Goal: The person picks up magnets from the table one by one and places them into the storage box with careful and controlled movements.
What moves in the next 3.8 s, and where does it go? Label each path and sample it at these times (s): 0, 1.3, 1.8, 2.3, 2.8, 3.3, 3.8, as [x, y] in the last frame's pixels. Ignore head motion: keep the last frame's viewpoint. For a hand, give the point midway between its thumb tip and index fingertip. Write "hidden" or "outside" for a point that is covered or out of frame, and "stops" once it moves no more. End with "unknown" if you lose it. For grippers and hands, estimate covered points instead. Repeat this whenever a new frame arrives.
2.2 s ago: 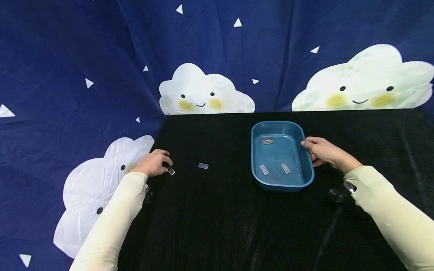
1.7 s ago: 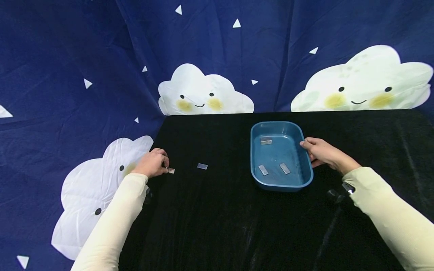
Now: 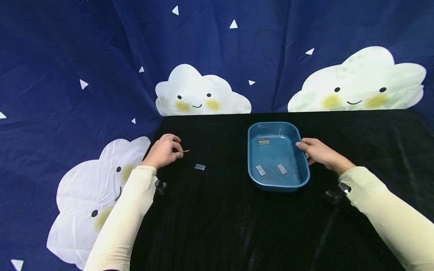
small silver rectangular magnet: [185, 151] [217, 140] [225, 141] [232, 141] [245, 139] [259, 139] [276, 139]
left hand: [184, 154] [216, 143] [223, 143] [230, 142] [242, 140] [256, 138] [273, 138]

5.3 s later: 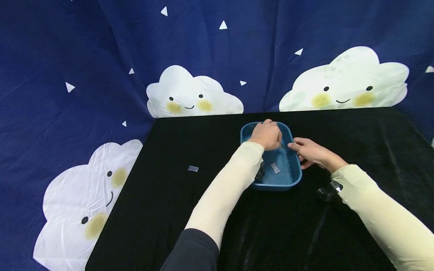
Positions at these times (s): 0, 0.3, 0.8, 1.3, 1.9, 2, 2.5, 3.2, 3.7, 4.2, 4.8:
small silver rectangular magnet: [282, 146] [281, 150] hidden hidden [264, 140] stops
left hand: [280, 144] [280, 147] [283, 145] [270, 134] [249, 128] [244, 128] [221, 132] [207, 139] [198, 146] [191, 158] [192, 166]

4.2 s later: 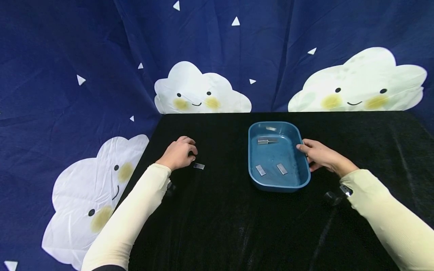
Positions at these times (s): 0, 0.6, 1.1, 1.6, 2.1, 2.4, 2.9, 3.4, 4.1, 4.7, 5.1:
small silver rectangular magnet: [199, 166] [200, 166] [200, 166] [199, 166] [199, 163] [201, 158] [216, 150] [230, 141] [253, 136] [279, 137] [281, 146]
left hand: [198, 156] [198, 164] [198, 166] [198, 168] [198, 165] [200, 159] [214, 151] [228, 143] [250, 136] [275, 137] [277, 145]

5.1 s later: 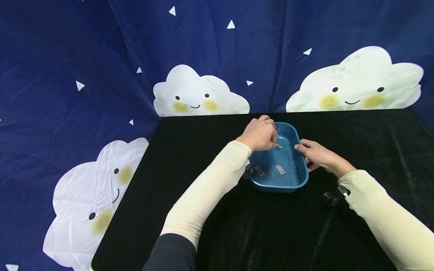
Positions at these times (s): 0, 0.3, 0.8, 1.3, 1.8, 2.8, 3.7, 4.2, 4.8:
small silver rectangular magnet: [278, 146] [275, 148] [269, 151] [270, 152] [269, 153] [259, 148] stops
left hand: [274, 146] [273, 147] [270, 147] [270, 146] [270, 147] [270, 143] [268, 135] [253, 137] [232, 144]

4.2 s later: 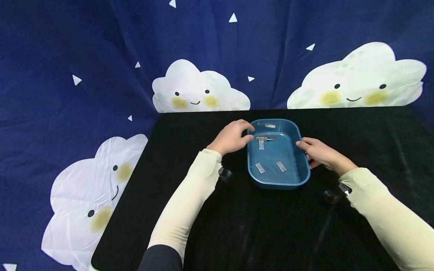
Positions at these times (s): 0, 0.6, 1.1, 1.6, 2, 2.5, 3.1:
small silver rectangular magnet: [271, 138] [271, 138] [271, 138] [271, 138] [271, 138] [264, 129] hidden
small silver rectangular magnet: [261, 145] [261, 145] [261, 145] [261, 145] [261, 145] [254, 135] hidden
blue plastic storage box: [278, 154] [278, 154] [278, 154] [278, 154] [275, 152] [267, 144] hidden
left hand: [255, 134] [233, 141] [231, 144] [228, 148] [226, 149] [224, 150] unknown
right hand: [297, 144] [296, 144] [298, 149] [300, 148] [297, 145] [289, 137] unknown

